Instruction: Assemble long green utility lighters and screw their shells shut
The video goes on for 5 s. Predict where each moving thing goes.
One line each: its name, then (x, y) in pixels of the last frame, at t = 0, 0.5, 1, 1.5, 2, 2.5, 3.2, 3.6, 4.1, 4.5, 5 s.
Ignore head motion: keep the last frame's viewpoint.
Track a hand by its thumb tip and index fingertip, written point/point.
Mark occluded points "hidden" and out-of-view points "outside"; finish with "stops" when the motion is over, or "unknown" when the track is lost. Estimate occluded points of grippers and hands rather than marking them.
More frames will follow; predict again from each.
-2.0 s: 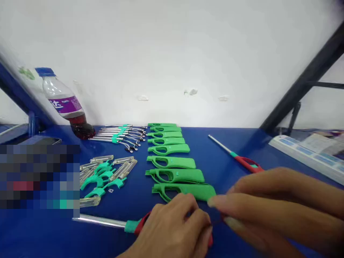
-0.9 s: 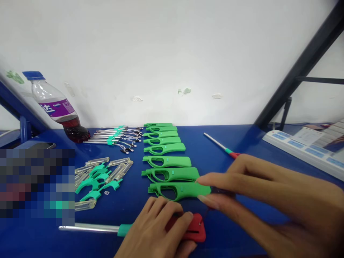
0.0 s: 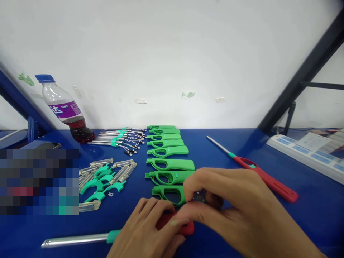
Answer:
red utility lighter: (124, 234) (123, 234) (124, 233) (124, 233) (124, 234) (124, 234) (124, 234) (124, 233) (127, 231) (130, 232) (131, 233)
small purple-handled screwdriver: (199, 196) (204, 197) (209, 198) (207, 199) (206, 199) (204, 200) (216, 194) (210, 199) (204, 204) (199, 208) (200, 212)
left hand: (179, 226)/(185, 217) (177, 225)/(188, 211) (178, 227)/(184, 221) (177, 228)/(188, 213) (178, 228)/(185, 217) (179, 228)/(189, 212) (178, 232)/(189, 216) (176, 228)/(188, 212) (186, 213)/(201, 204) (186, 208)/(198, 223) (188, 211)/(199, 220)
right hand: (181, 203)/(190, 211) (189, 192)/(185, 202) (183, 202)/(207, 204) (172, 180)/(205, 207) (174, 211)/(172, 220) (196, 208)/(191, 214) (179, 185)/(230, 205) (185, 168)/(224, 210) (187, 173)/(218, 214) (201, 186)/(198, 195) (196, 189)/(232, 209)

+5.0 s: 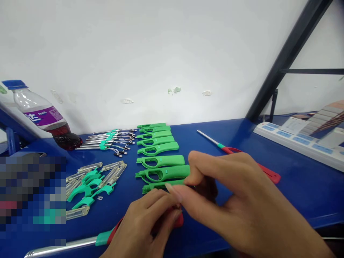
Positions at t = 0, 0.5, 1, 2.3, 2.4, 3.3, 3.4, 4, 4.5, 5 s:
small purple-handled screwdriver: (180, 206) hidden hidden (183, 200) (184, 196) (184, 184) (182, 186) hidden hidden hidden
right hand: (173, 184)/(203, 199) (171, 196)/(181, 210) (169, 187)/(181, 191) (171, 187)/(171, 191) (175, 180)/(173, 197) (160, 189)/(185, 188) (167, 189)/(177, 193) (169, 187)/(172, 197) (178, 189)/(178, 199) (173, 191)/(178, 199)

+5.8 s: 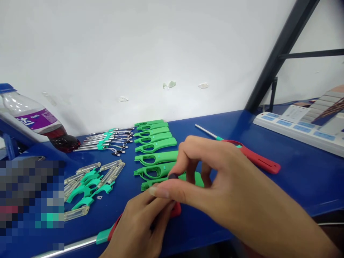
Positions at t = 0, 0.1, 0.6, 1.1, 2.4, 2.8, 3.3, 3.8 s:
small purple-handled screwdriver: (173, 178) (172, 177) (174, 179) (177, 178) (177, 180) (179, 175) (177, 174) (175, 171)
left hand: (167, 199)/(179, 206) (166, 199)/(179, 207) (167, 199)/(175, 213) (168, 199)/(178, 210) (166, 199)/(178, 210) (166, 198)/(178, 207) (164, 198)/(178, 209) (165, 199)/(168, 217)
right hand: (151, 185)/(181, 187) (147, 191)/(173, 187) (159, 188)/(177, 190) (164, 185)/(163, 194) (172, 181)/(176, 184) (170, 176)/(180, 180) (170, 175)/(178, 178) (160, 176)/(167, 184)

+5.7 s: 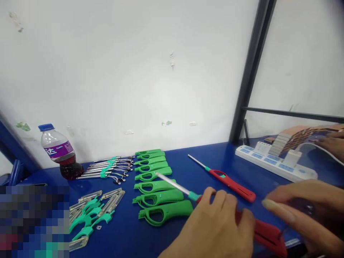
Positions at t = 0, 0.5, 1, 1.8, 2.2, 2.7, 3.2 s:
red utility lighter: (212, 205) (219, 188) (222, 182) stops
small purple-handled screwdriver: hidden hidden hidden (211, 200) (232, 199) (212, 200) (197, 201)
green lighter shell cover half: (169, 211) (169, 211) (159, 211) (165, 215) (175, 194) (194, 185) (192, 183)
green lighter shell base half: (168, 217) (168, 217) (153, 218) (162, 219) stops
left hand: (242, 221)/(238, 216) (234, 202)/(234, 195) (193, 223)/(192, 222) (100, 179)/(99, 172) (102, 182)/(103, 174) unknown

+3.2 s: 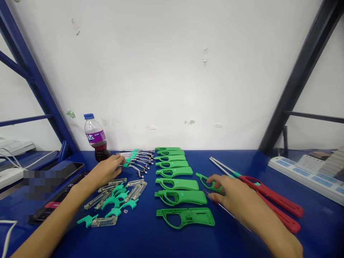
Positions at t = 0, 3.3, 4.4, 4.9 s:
small purple-handled screwdriver: (224, 208) (216, 206) stops
green lighter shell base half: (187, 217) (185, 238) stops
metal nozzle tube with teal collar and wires: (126, 164) (142, 238) (145, 238) (146, 237)
left hand: (126, 169)/(127, 162) (142, 237)/(149, 231) (137, 239)/(151, 231) (138, 240)/(152, 227)

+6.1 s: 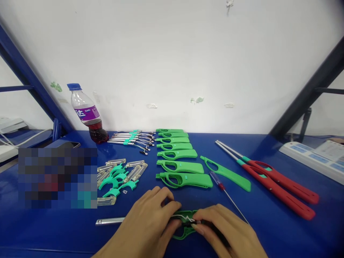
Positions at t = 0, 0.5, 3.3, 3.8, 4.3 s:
teal plastic trigger: (130, 185) (130, 185) (131, 186) (175, 222) (176, 221)
left hand: (170, 217)/(180, 212) (165, 216)/(178, 218) (126, 186)/(124, 190) (158, 216)/(167, 222) (160, 215)/(166, 224)

